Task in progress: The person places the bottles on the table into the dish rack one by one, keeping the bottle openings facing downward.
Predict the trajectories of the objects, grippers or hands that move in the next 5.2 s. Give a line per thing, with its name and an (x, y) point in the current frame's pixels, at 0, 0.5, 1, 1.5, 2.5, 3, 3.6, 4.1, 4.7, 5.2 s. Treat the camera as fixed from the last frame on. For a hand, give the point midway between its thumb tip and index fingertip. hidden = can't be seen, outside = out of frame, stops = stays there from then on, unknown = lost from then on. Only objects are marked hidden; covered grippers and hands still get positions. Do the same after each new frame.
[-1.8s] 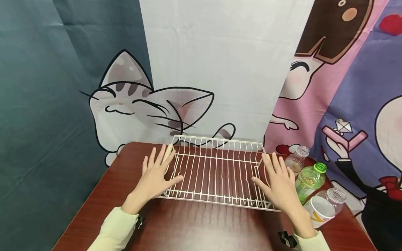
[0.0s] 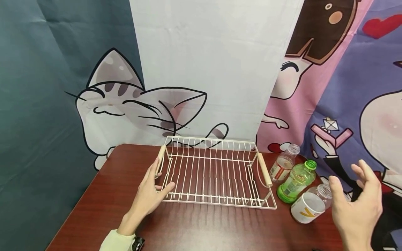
clear bottle with white label: (312, 204) (312, 204) (312, 204) (312, 204) (315, 202) (312, 186) (287, 172) (281, 171) (266, 166) (252, 165)
right hand: (349, 170) (351, 192) (324, 204) (315, 206) (317, 205) (313, 188) (290, 173) (283, 171) (272, 168) (261, 166)

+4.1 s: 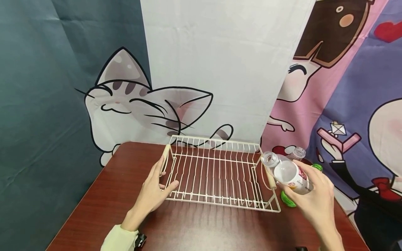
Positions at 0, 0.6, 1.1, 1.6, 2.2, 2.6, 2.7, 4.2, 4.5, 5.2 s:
clear bottle with white label: (288, 173) (272, 168) (258, 167) (253, 166) (248, 166) (245, 166) (244, 166) (239, 164) (236, 161) (238, 161)
left hand: (169, 170) (170, 169) (170, 170) (172, 165) (206, 162) (222, 162) (227, 163) (225, 166) stops
right hand: (288, 174) (276, 170) (266, 168) (260, 167) (254, 167) (251, 167) (250, 167) (249, 163) (268, 157) (266, 153)

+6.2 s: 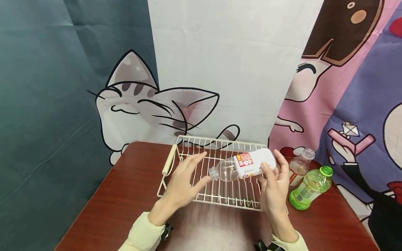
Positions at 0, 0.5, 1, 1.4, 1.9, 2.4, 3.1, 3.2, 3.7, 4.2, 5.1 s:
clear bottle with white label: (244, 165) (249, 163) (245, 159) (240, 153) (229, 145) (214, 142) (203, 138) (201, 138) (193, 145) (190, 149) (188, 150)
left hand: (208, 165) (181, 172) (176, 173) (177, 173) unknown
right hand: (269, 157) (275, 154) (271, 149) (265, 142) (251, 130) (229, 123) (213, 117) (210, 116) (197, 123) (193, 128) (187, 133)

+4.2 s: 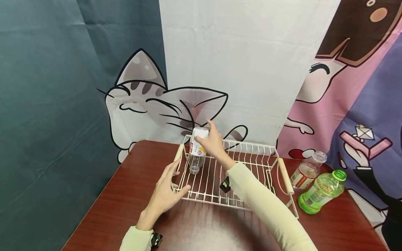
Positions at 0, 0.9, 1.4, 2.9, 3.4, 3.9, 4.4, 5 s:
right hand: (201, 128) (194, 133) (196, 135) (209, 119) (215, 121) (230, 131) (251, 147) (278, 150)

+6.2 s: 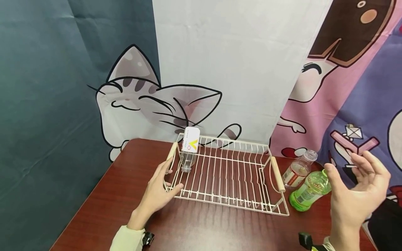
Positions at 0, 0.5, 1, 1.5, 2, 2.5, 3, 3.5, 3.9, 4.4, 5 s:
green tea bottle: (312, 190) (312, 190) (312, 190) (312, 189) (316, 186) (321, 178) (313, 174) (308, 173) (303, 174) (294, 175) (288, 179)
left hand: (176, 172) (177, 172) (176, 172) (177, 172) (177, 172) (177, 172) (176, 171) (176, 172) (177, 172) (178, 172) (185, 170)
right hand: (348, 158) (334, 167) (324, 177) (313, 185) (318, 183) (317, 178) (310, 174) (301, 171) (293, 172) (281, 174) (269, 177)

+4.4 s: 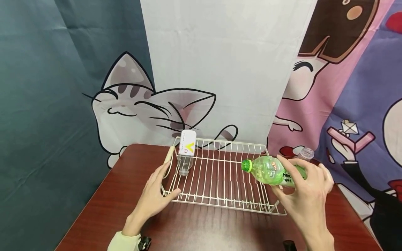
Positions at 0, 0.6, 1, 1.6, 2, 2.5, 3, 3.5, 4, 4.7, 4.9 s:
green tea bottle: (281, 172) (275, 177) (264, 184) (260, 188) (260, 188) (255, 187) (247, 178) (247, 177) (248, 180) (249, 168) (248, 167)
left hand: (175, 176) (181, 173) (206, 182) (229, 188) (237, 191) (234, 192) (227, 186) (227, 187) (227, 190) (183, 181) (180, 180)
right hand: (275, 173) (264, 176) (252, 184) (249, 188) (248, 188) (243, 187) (286, 167) (281, 166) (279, 166) (277, 153) (276, 150)

